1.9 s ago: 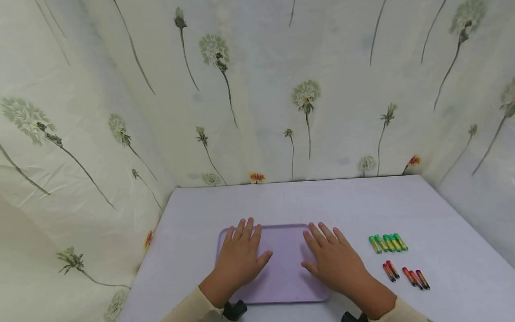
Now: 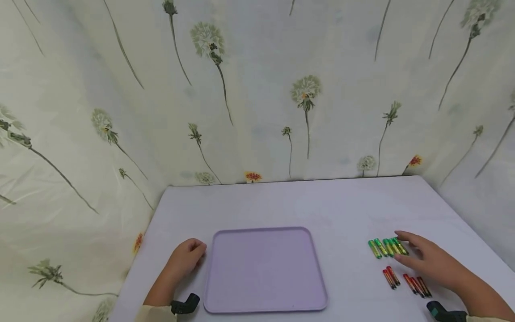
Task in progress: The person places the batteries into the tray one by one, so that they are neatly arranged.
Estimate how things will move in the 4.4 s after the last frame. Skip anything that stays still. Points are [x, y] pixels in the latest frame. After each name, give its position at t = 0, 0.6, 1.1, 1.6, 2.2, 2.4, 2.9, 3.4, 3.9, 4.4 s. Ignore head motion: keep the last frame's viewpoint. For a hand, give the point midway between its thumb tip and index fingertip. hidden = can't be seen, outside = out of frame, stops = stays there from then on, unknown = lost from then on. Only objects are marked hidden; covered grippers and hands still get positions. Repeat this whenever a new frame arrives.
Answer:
green and yellow battery: [401, 247] [400, 246] [402, 246] [403, 250] [368, 236] [353, 234] [318, 234] [300, 240] [280, 244] [264, 251]
right hand: [397, 241] [404, 243] [404, 244] [405, 248] [372, 236] [358, 234] [325, 232] [307, 238] [289, 243] [274, 250]

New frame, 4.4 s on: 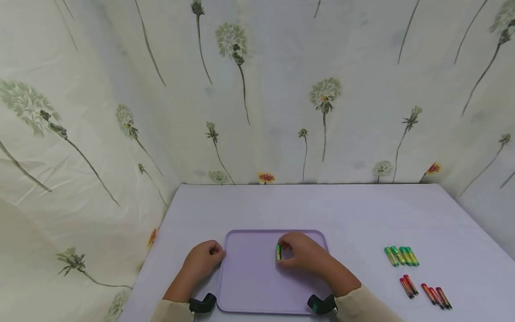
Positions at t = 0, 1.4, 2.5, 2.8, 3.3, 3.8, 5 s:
green and yellow battery: [278, 252] [246, 253] [227, 259] stops
right hand: [288, 252] [256, 252] [236, 258] [236, 257] [236, 255] [259, 240] [369, 233]

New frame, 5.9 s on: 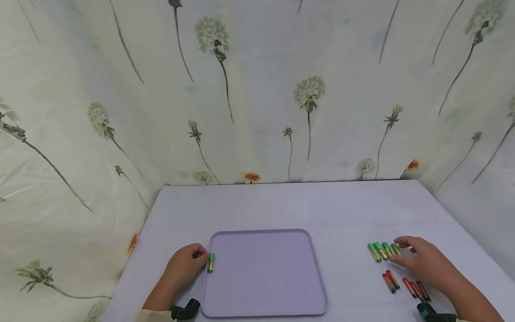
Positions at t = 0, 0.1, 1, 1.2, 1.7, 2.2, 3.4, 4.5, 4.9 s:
green and yellow battery: [396, 250] [398, 252] [401, 253] [401, 253] [403, 254] [401, 250] [362, 236] [324, 230] [312, 230]
right hand: [394, 246] [397, 248] [406, 258] [403, 252] [402, 253] [402, 248] [364, 236] [328, 229] [316, 230]

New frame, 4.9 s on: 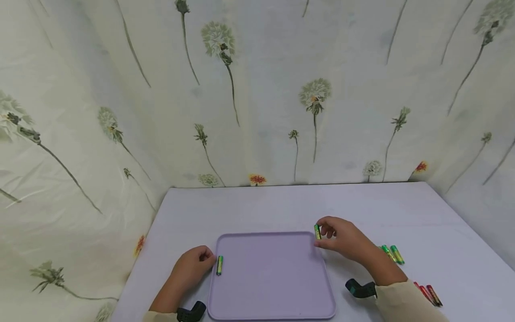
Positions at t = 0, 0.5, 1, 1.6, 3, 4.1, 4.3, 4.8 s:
green and yellow battery: [318, 233] [303, 237] [288, 245] [271, 256] [233, 259] [222, 262] stops
right hand: [323, 232] [309, 237] [295, 245] [278, 257] [242, 261] [230, 263] stops

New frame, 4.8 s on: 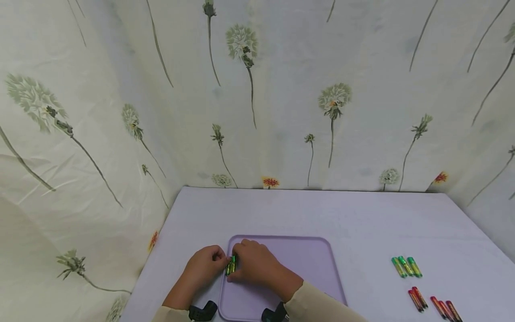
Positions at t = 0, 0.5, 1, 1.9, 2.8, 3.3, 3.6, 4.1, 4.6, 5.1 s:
right hand: [242, 265] [243, 265] [253, 255] [327, 228] [394, 250] [411, 262] [412, 266] [411, 265] [414, 265] [415, 268]

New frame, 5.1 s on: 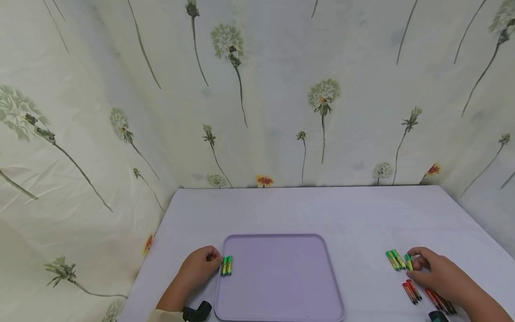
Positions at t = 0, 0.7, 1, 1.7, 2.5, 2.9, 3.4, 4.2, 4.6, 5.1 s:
green and yellow battery: [409, 263] [410, 254] [401, 246] [375, 241] [343, 238] [332, 242] [319, 244] [303, 245] [293, 248] [281, 254]
right hand: [408, 260] [410, 252] [403, 244] [378, 239] [348, 236] [337, 239] [326, 242] [310, 244] [301, 246] [289, 253]

